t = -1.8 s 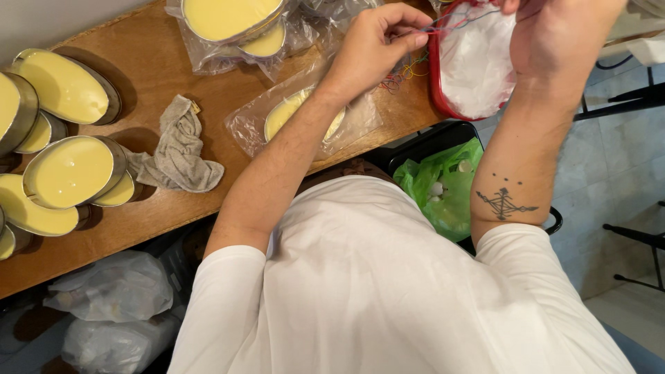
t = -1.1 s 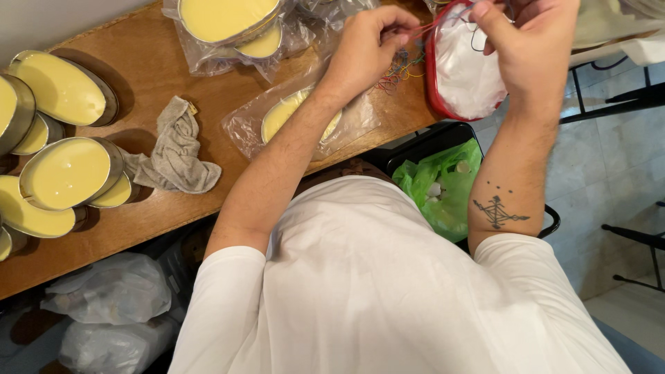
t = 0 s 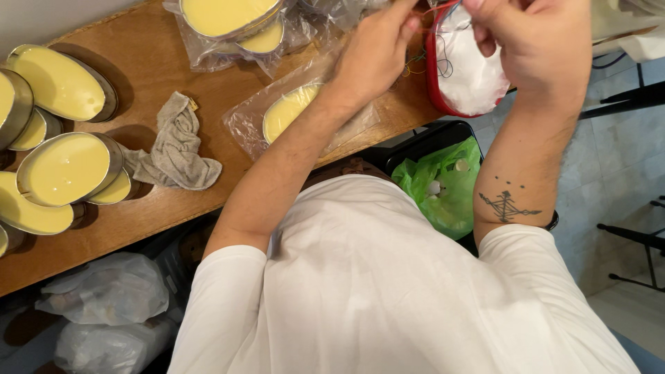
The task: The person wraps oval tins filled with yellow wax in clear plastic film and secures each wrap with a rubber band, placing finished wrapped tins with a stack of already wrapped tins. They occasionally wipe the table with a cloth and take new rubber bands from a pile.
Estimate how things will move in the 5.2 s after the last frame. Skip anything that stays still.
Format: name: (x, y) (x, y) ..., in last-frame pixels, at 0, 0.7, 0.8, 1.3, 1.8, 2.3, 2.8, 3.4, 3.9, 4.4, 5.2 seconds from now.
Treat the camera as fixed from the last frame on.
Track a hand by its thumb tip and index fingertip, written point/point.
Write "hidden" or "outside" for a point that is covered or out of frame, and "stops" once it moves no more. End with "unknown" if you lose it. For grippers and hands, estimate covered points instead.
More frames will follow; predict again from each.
blue and red rubber bands: (441, 8) (403, 22) (402, 25) (388, 29) (371, 53) (354, 58) (337, 50) (320, 65) (299, 108) (292, 97) (291, 92)
left hand: (408, 27)/(412, 8) (394, 27)/(401, 12) (383, 20)/(388, 7) (338, 14)/(367, 20) (357, 52)/(352, 61) (334, 60)/(329, 65) (322, 70)/(309, 72) (310, 66)/(315, 65) (261, 119)/(258, 107) (281, 157)/(263, 117) (278, 152)/(263, 114)
right hand: outside/(483, 7) (427, 32)/(433, 16) (430, 54)/(430, 24) (407, 49)/(410, 19) (391, 73)/(387, 51) (368, 59)/(374, 35) (356, 43)/(358, 37) (314, 89)/(316, 77) (342, 79)/(343, 72) (348, 110)/(321, 80) (342, 115)/(323, 85)

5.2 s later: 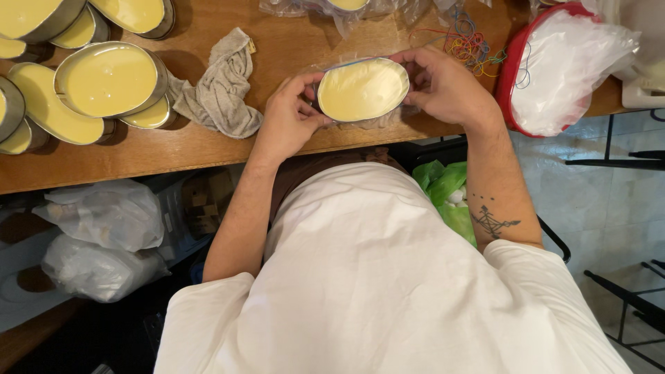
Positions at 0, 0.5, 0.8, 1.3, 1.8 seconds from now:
clear plastic film: (363, 88) (362, 87) (362, 87) (366, 86) (349, 87)
left hand: (327, 122)/(323, 78) (329, 125)/(324, 78) (312, 118)/(314, 72) (300, 85)/(296, 78) (257, 94)/(242, 60)
right hand: (403, 100)/(393, 63) (398, 100)/(389, 64) (411, 91)/(401, 49) (424, 55)/(433, 48) (365, 121)/(334, 59)

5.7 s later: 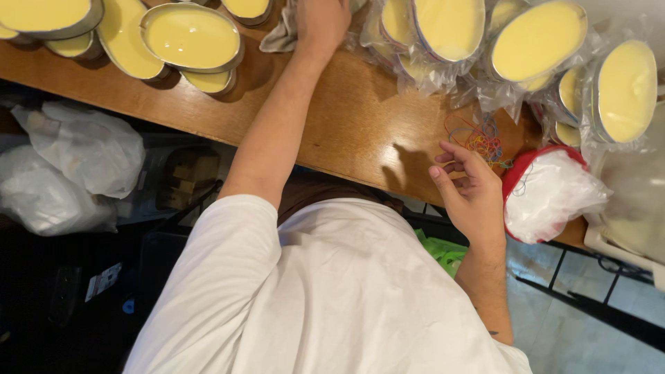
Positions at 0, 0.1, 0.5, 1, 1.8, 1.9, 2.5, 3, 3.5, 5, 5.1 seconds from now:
gray cloth: hidden (307, 33) (301, 99) (244, 125) (122, 89) (117, 86) (115, 83) (103, 88) stops
oval tin of yellow wax: (190, 36) (190, 36) (190, 36) (190, 36) (172, 28) (173, 29) (193, 49) (293, 105) (324, 121) (346, 129) (346, 129)
right hand: (432, 172)/(443, 145) (428, 167)/(437, 141) (398, 156)/(400, 131) (284, 108)/(277, 75) (177, 72)/outside (180, 72)/outside (193, 78)/(173, 10) (286, 132)/(286, 71) (318, 153)/(322, 87) (575, 230)/(590, 235) (558, 227)/(579, 229)

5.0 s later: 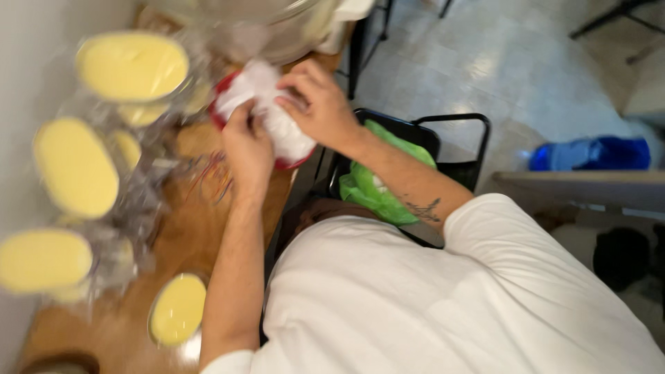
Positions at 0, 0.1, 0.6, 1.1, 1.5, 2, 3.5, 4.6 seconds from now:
clear plastic film: (260, 99) (259, 104) (256, 105) (253, 104) (250, 111) (248, 113) outside (151, 334)
left hand: (257, 116)/(253, 98) (262, 117)/(253, 103) (256, 122)/(242, 111) (252, 121)/(230, 106) (229, 130)/(207, 111) (232, 144)/(234, 128) outside (179, 368)/(121, 354)
right hand: (277, 101)/(281, 85) (274, 118)/(272, 101) (262, 118)/(264, 113) (271, 125)/(269, 108) (288, 95)/(291, 94) (275, 135)/(249, 121) (205, 294)/(142, 266) (217, 274)/(171, 255)

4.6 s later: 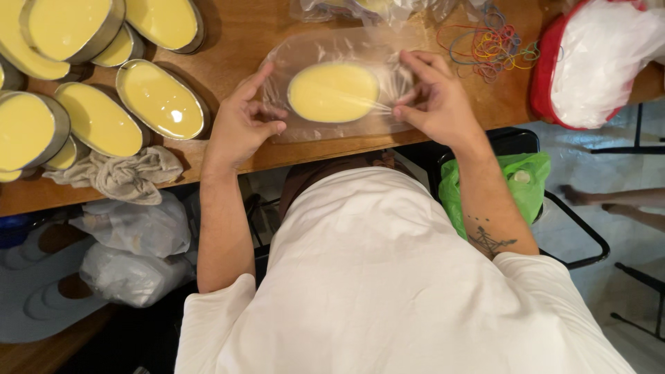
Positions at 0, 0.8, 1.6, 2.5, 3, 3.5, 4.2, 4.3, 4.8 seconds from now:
blue and red rubber bands: hidden hidden (517, 39) (529, 33) (536, 29) (449, 29) (507, 28) (508, 30) (515, 68)
left hand: (282, 129)/(271, 63) (283, 128)/(255, 69) (474, 77)/(480, 48) (505, 76)/(513, 7) (500, 23)/(499, 34) (461, 50)/(475, 15) (508, 69)/(516, 20) (507, 57)/(515, 37) (509, 70)/(511, 79)
right hand: (396, 110)/(400, 52) (478, 42)/(478, 40) (535, 18)/(531, 27) outside/(651, 9) (564, 26)/(567, 22) (443, 56)/(460, 42) (541, 27)/(540, 20) (559, 11)/(552, 12) (535, 104)/(503, 31)

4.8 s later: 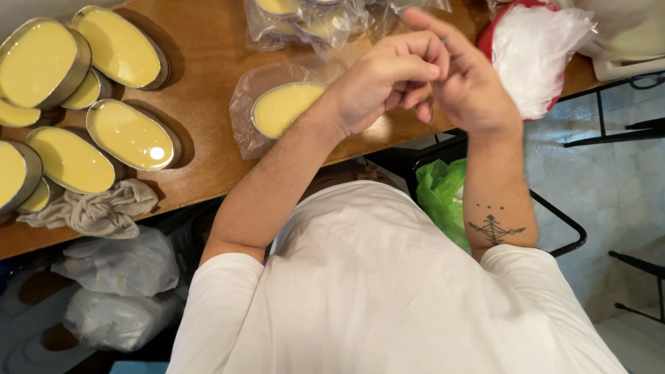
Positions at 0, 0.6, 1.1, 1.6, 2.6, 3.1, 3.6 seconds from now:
oval tin of yellow wax: (293, 110) (293, 110) (293, 110) (291, 108) (290, 107) (285, 109) (301, 85)
clear plastic film: (288, 106) (288, 106) (289, 100) (289, 101) (290, 105) (281, 109) (292, 86)
blue and red rubber bands: (436, 64) (312, 87) (287, 84) (285, 85) hidden hidden hidden
left hand: (433, 66)/(437, 74) (275, 103)/(279, 92) (258, 130)/(254, 89) (261, 135)/(255, 93) (249, 136)/(242, 82) (237, 102)/(215, 48) (225, 92)/(197, 40)
right hand: (456, 92)/(421, 34) (345, 87)/(346, 84) (346, 112)/(319, 77) (342, 117)/(317, 79) (341, 115)/(328, 59) (302, 138)/(273, 76) (316, 121)/(287, 39)

